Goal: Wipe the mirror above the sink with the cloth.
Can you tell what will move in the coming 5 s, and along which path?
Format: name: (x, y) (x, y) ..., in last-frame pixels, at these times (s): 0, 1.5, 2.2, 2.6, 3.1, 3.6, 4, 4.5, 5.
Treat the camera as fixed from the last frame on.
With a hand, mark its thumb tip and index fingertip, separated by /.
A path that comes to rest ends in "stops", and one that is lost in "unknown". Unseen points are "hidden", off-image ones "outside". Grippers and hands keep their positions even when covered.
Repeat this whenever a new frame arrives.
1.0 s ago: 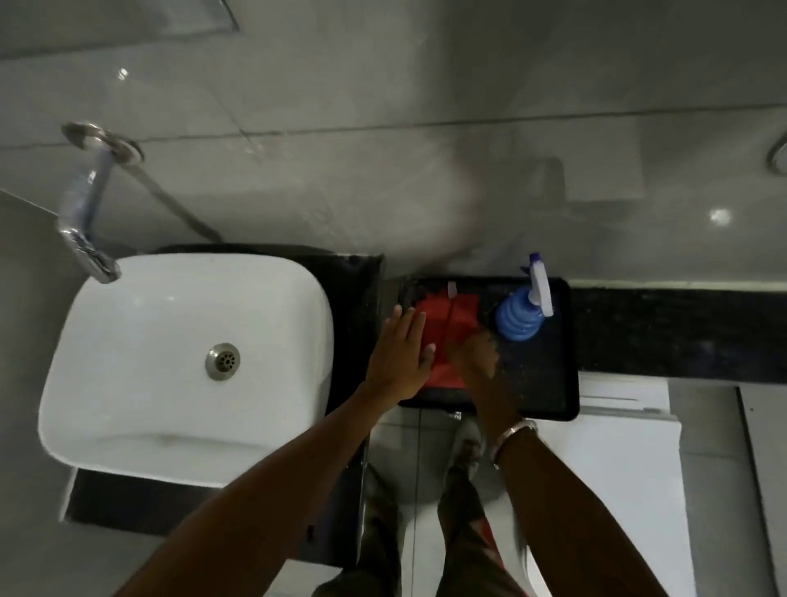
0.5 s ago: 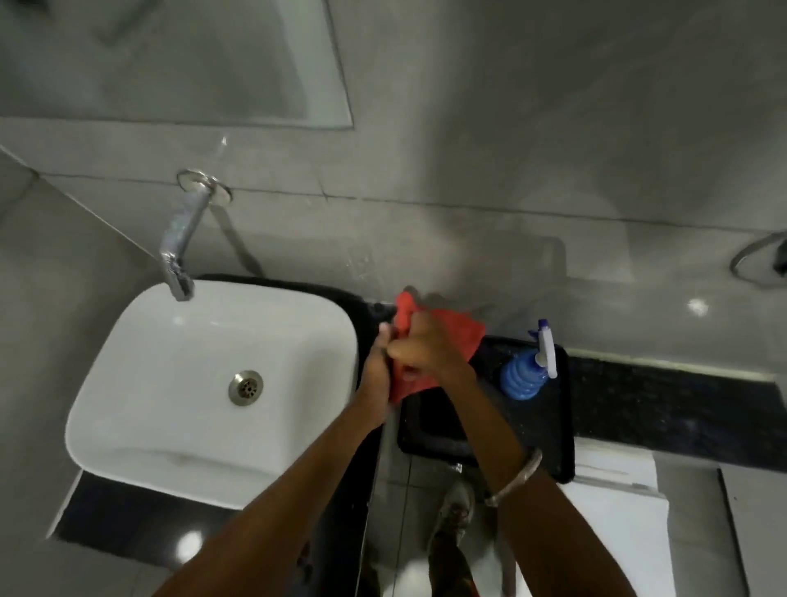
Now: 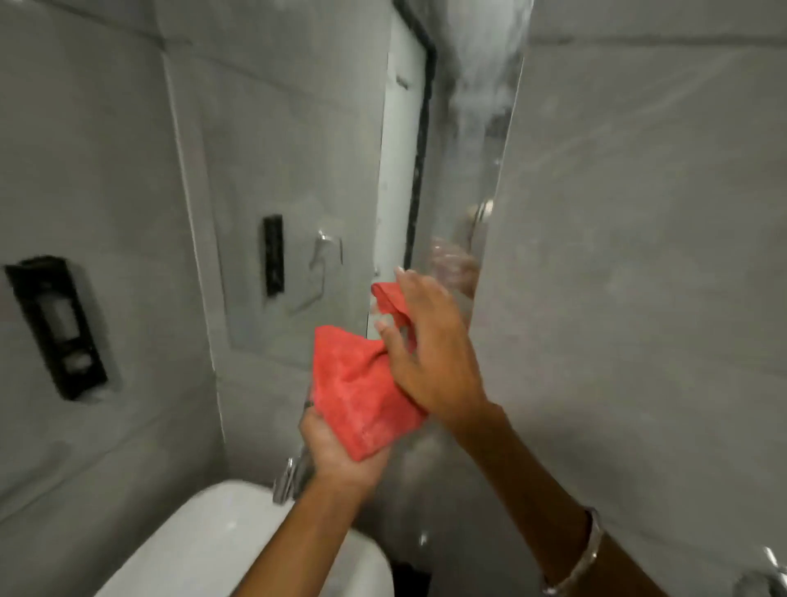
red cloth: (365, 379) (407, 26) (449, 245) (425, 390) (479, 53) outside outside (236, 43) (258, 213)
left hand: (326, 383)/(361, 363) (460, 8)/outside (498, 264)/(485, 212) (459, 410)/(459, 381) (542, 65)/outside (507, 29)/outside outside (252, 24)/outside (286, 208)/(259, 175)
right hand: (384, 323)/(401, 278) (565, 77)/outside (522, 236)/(547, 189) (525, 295)/(551, 249) (561, 62)/outside (559, 28)/outside (560, 26)/outside (559, 31)/outside (507, 202)/(546, 150)

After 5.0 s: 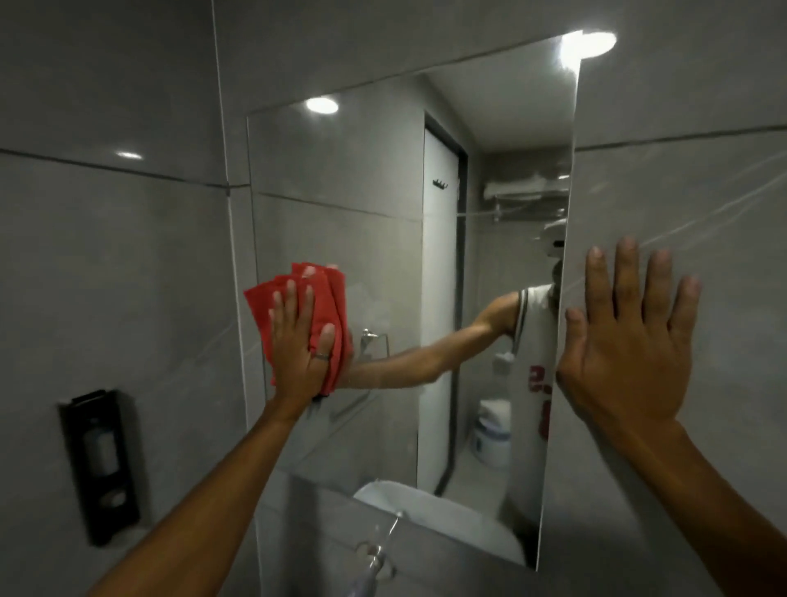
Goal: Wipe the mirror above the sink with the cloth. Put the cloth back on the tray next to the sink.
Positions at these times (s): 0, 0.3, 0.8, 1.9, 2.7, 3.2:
red cloth: (301, 326) (308, 408) (335, 452) (502, 300) (507, 396) outside
left hand: (329, 320)/(303, 289) (331, 408)/(306, 371) (353, 448)/(315, 428) (565, 323)/(549, 255) (564, 425)/(547, 362) outside
right hand: (576, 306)/(614, 246) (578, 357)/(611, 302) (578, 378)/(606, 326) (668, 272)/(685, 217) (634, 359)/(653, 298) outside

